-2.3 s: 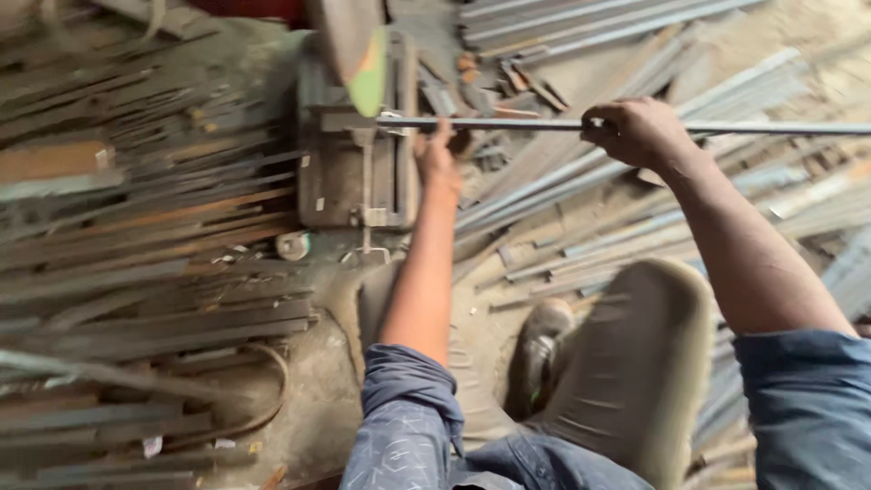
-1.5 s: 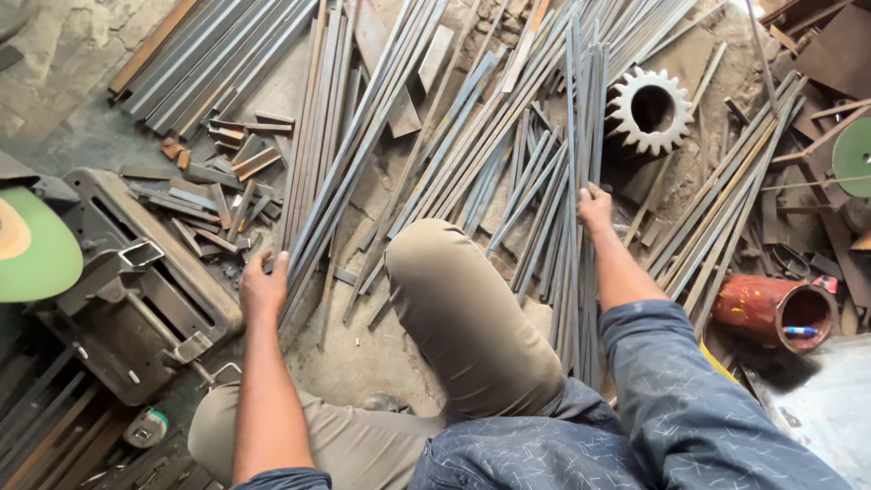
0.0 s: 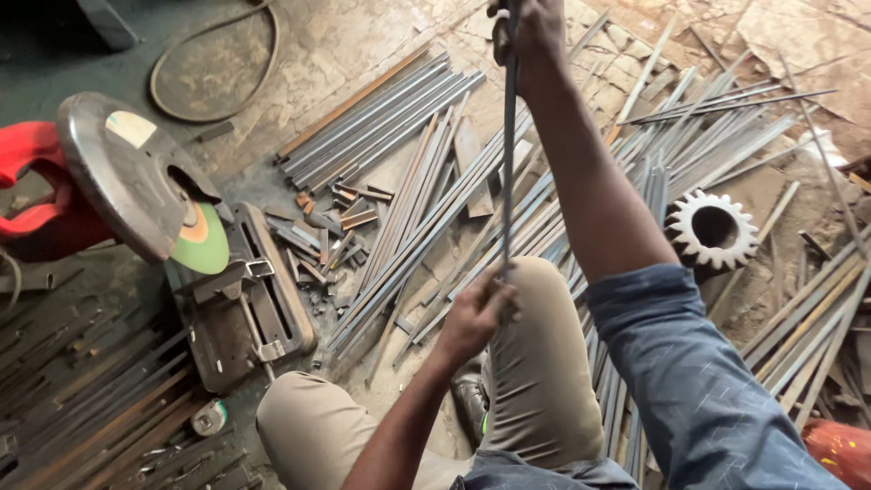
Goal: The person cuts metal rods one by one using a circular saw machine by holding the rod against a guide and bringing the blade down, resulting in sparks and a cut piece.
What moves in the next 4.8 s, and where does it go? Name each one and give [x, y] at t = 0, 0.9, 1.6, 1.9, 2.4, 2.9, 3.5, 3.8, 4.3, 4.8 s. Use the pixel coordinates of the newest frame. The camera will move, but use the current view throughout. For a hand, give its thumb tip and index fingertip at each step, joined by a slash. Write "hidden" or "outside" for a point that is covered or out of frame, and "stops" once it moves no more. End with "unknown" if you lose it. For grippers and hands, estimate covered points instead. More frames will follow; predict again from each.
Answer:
thin square steel rod: [510, 116] [414, 343] [402, 353] [405, 352] [405, 353] [498, 232] [472, 256] [418, 343] [392, 347] [394, 352]
left hand: [501, 288]/[508, 277] [315, 274]/[300, 276] [299, 282]/[310, 282] [290, 283]/[304, 283] [293, 281]/[307, 275] [395, 290]/[393, 298] [495, 345]/[500, 331] [300, 278]/[320, 275] [294, 276]/[304, 281] [284, 287]/[291, 279]
right hand: outside/[501, 4] [388, 316]/[390, 348] [365, 350]/[365, 339] [369, 340]/[367, 332] [376, 349]/[362, 326] [459, 237]/[453, 229] [413, 188]/[420, 205] [384, 321]/[380, 336] [366, 337]/[364, 345] [369, 335]/[368, 338]

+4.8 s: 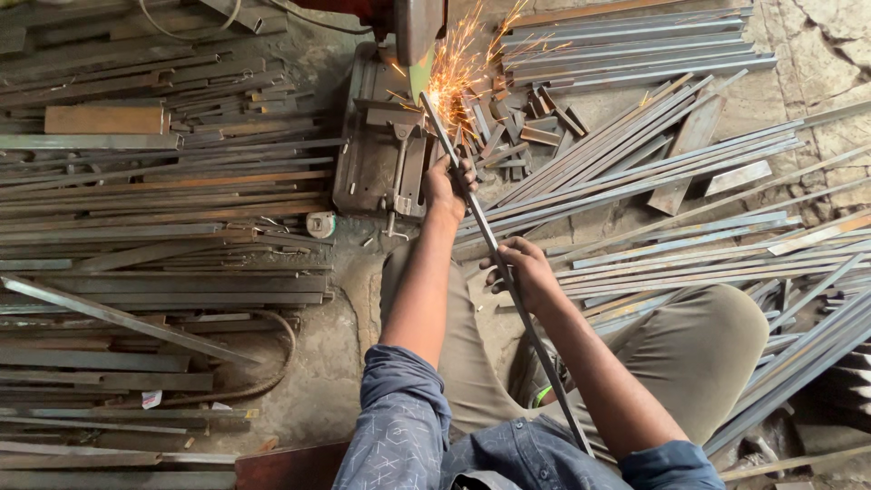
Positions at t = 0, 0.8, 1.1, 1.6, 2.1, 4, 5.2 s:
thin square steel rod: [505, 275] [563, 234] [629, 163] [663, 163] [716, 340] hidden hidden
left hand: [447, 154]/[458, 152] [466, 119]/[468, 129] [480, 101]/[481, 113] [486, 99]/[484, 101] [520, 200]/[511, 183] [685, 322]/[701, 323] [458, 172]/[461, 172]
right hand: [500, 247]/[495, 248] [538, 218]/[535, 208] [585, 157]/[582, 156] [627, 169]/[631, 155] [707, 327]/[708, 334] unknown

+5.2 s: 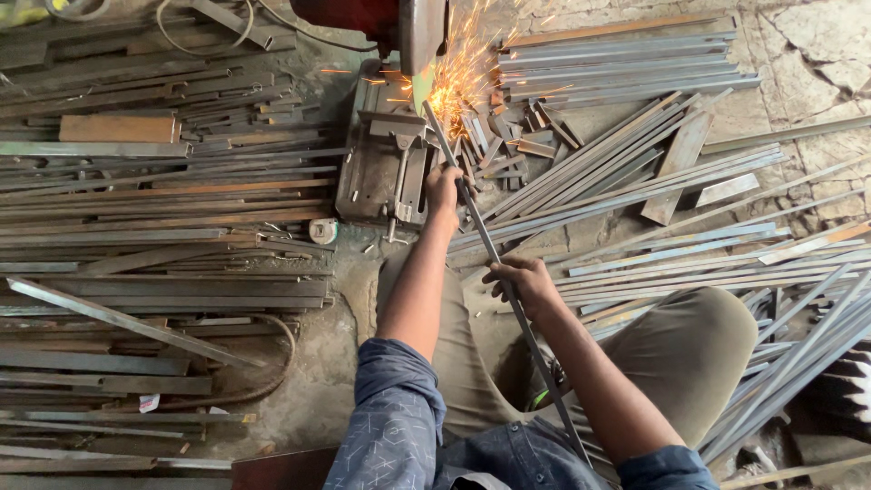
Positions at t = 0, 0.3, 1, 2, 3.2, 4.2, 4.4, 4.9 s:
thin square steel rod: [506, 283] [505, 284] [523, 279] [631, 245] [502, 282] [640, 143] [637, 126] [663, 204]
left hand: [460, 172]/[462, 172] [455, 162]/[462, 166] [465, 166]/[445, 162] [546, 248]/[564, 248] [446, 165]/[452, 168] [507, 113]/[507, 115] [511, 117]/[511, 110] [513, 141]/[512, 143]
right hand: [494, 263]/[485, 263] [485, 273]/[499, 267] [505, 270]/[504, 247] [630, 204]/[619, 197] [486, 281]/[504, 274] [632, 150]/[637, 138] [640, 137]/[643, 124] [653, 208]/[664, 206]

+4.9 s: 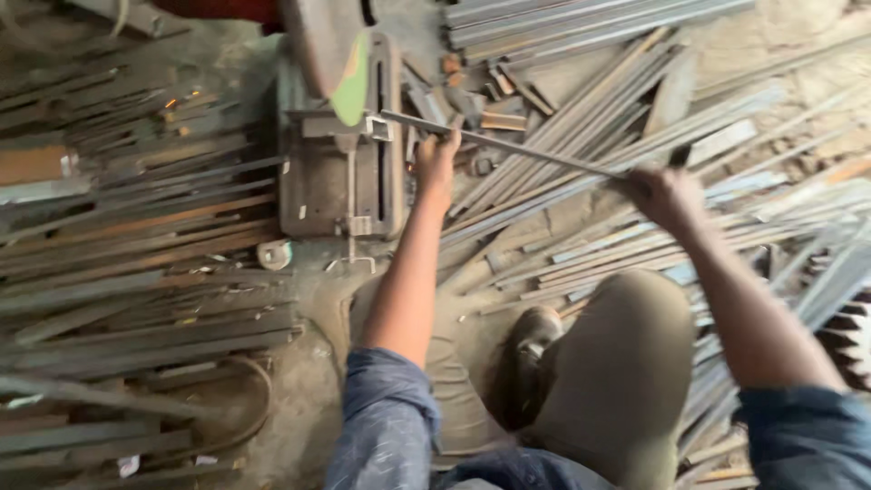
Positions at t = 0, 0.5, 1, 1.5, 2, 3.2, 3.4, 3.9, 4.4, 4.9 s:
thin square steel rod: [629, 178] [719, 307] [723, 312] [723, 312] hidden hidden hidden hidden hidden hidden
thin square steel rod: hidden hidden hidden hidden [656, 142] [507, 297] [498, 292] [482, 282] [481, 281] [511, 252]
left hand: [458, 130]/[458, 131] [483, 213]/[469, 193] [471, 226]/[462, 210] [477, 226]/[470, 216] [514, 211]/[493, 227] [444, 175]/[437, 158] [440, 177]/[440, 170] [424, 170]/[428, 176] [408, 163]/[419, 164] [421, 145]/[423, 149]
right hand: [619, 183]/[630, 179] [709, 308]/[717, 302] [773, 331]/[804, 317] [710, 283]/[745, 269] [744, 139]/[753, 135] [501, 281]/[485, 292] [489, 255]/[469, 267] [457, 257]/[455, 257] [465, 246]/[455, 238] [490, 231]/[482, 216]

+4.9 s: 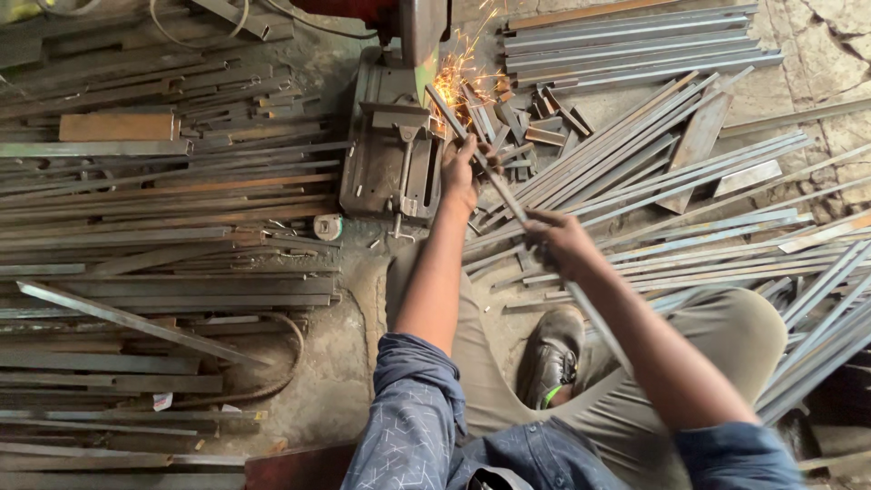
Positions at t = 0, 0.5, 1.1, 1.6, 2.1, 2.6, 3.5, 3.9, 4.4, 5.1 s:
thin square steel rod: [547, 250] [632, 129] [784, 76] [668, 216] [519, 278] [509, 272] [605, 200] [636, 122] [632, 109] [645, 212]
left hand: [474, 136]/[475, 142] [501, 93]/[495, 98] [657, 204]/[641, 213] [654, 281]/[664, 286] [472, 162]/[464, 159] [461, 154]/[468, 160] [479, 115]/[483, 121] [493, 101]/[488, 104] [492, 97]/[486, 98] [505, 118]/[475, 117]
right hand: [529, 225]/[523, 212] [603, 136]/[597, 129] [698, 62]/[689, 60] [662, 122]/[649, 109] [507, 241]/[499, 251] [489, 248]/[489, 246] [568, 190]/[564, 180] [610, 122]/[609, 118] [606, 110]/[604, 106] [627, 209]/[629, 204]

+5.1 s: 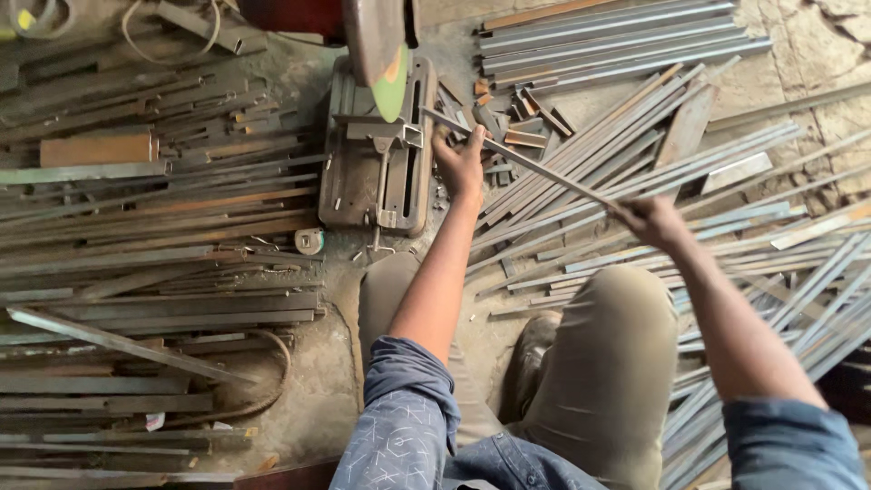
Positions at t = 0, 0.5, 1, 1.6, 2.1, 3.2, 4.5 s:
thin square steel rod: [629, 215] [629, 316] [765, 371] hidden hidden hidden hidden
thin square steel rod: hidden hidden hidden hidden [668, 193] [497, 290] [488, 289]
left hand: [481, 125]/[452, 125] [544, 165]/[546, 139] [496, 214]/[487, 202] [523, 234]/[512, 225] [566, 256]/[551, 275] [434, 161]/[424, 154] [413, 154]/[426, 158]
right hand: [612, 211]/[615, 206] [621, 309]/[616, 303] [771, 353]/[783, 353] [801, 317]/[836, 308] [800, 148]/[804, 151] [478, 241]/[466, 258] [455, 237]/[453, 230]

